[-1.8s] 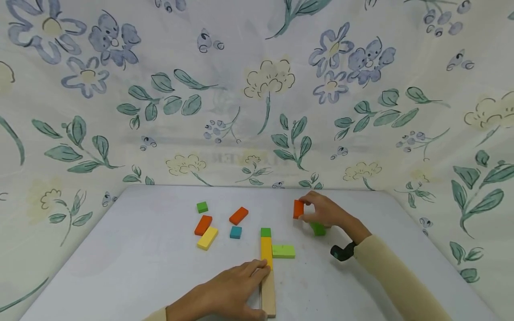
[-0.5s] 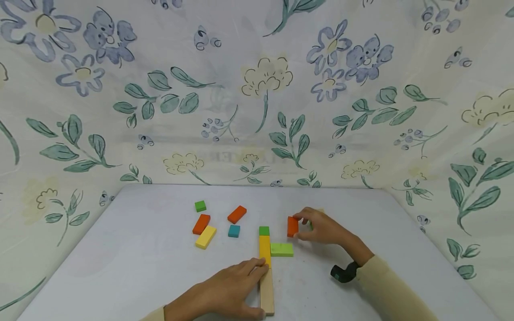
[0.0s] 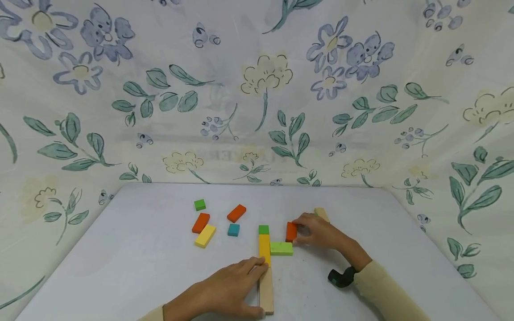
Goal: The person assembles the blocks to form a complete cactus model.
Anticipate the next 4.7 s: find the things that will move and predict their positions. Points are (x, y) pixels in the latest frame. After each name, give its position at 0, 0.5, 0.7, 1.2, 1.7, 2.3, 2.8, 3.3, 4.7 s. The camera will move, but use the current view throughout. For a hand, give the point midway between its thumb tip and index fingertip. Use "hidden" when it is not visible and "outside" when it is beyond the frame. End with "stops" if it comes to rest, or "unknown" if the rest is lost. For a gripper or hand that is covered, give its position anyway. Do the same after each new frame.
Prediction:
right hand: (287, 234) (289, 234) (288, 234) (287, 235) (287, 235) (286, 235) (287, 235) (287, 235) (313, 219)

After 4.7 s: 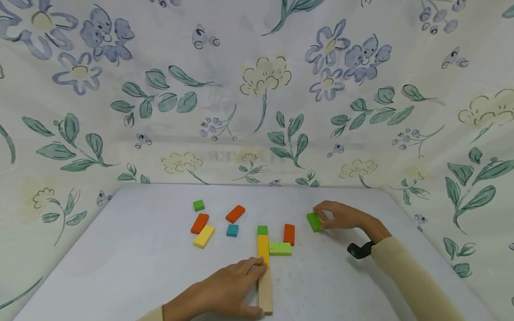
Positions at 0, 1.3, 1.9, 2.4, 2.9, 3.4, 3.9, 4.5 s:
green rectangular block: (314, 222) (310, 213) (298, 211) (292, 211) (291, 214) stops
right hand: (312, 219) (306, 215) (294, 212) (288, 212) (286, 215) stops

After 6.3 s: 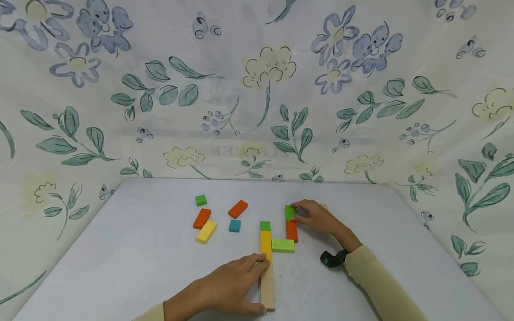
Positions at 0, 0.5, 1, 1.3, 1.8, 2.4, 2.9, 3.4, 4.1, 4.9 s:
right hand: (286, 214) (284, 220) (284, 226) stops

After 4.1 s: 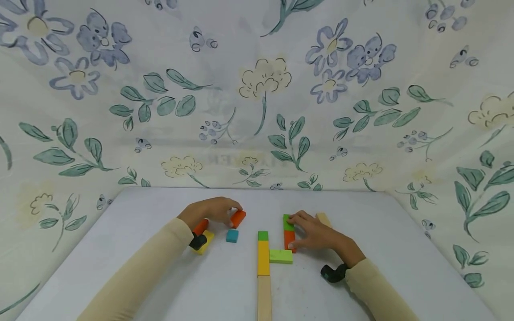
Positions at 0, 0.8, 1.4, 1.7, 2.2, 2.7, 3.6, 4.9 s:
red rectangular block: (238, 218) (240, 219) (252, 210) (257, 209) (262, 214) (263, 218) (262, 222) (264, 226)
left hand: (233, 220) (236, 219) (248, 210) (254, 210) (259, 215) (259, 220) (259, 222) (261, 226)

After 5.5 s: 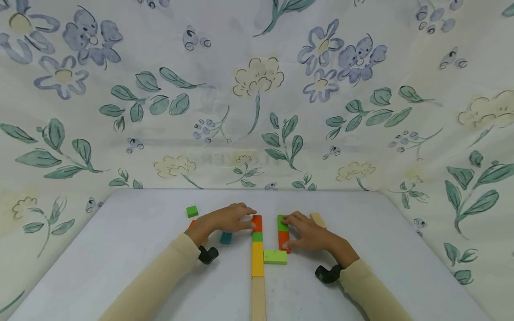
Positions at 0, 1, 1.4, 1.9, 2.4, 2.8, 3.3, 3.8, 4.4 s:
red rectangular block: (194, 226) (194, 226) (193, 223) (193, 224) (193, 221) (193, 221) (191, 221) (189, 220) (194, 209)
left hand: (250, 222) (187, 219) (187, 224) (189, 225) (189, 223) (188, 222) (187, 222) (185, 219) (190, 210)

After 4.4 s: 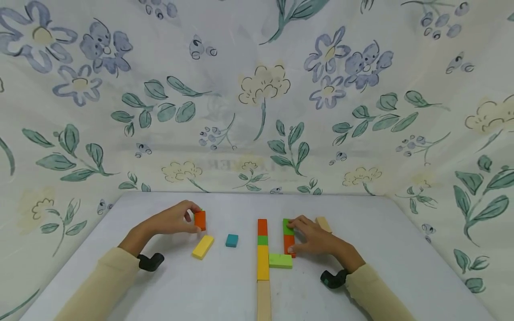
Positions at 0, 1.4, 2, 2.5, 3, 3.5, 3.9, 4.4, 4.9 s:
red rectangular block: (200, 220) (255, 207) (263, 209) stops
left hand: (196, 221) (251, 207) (260, 209) stops

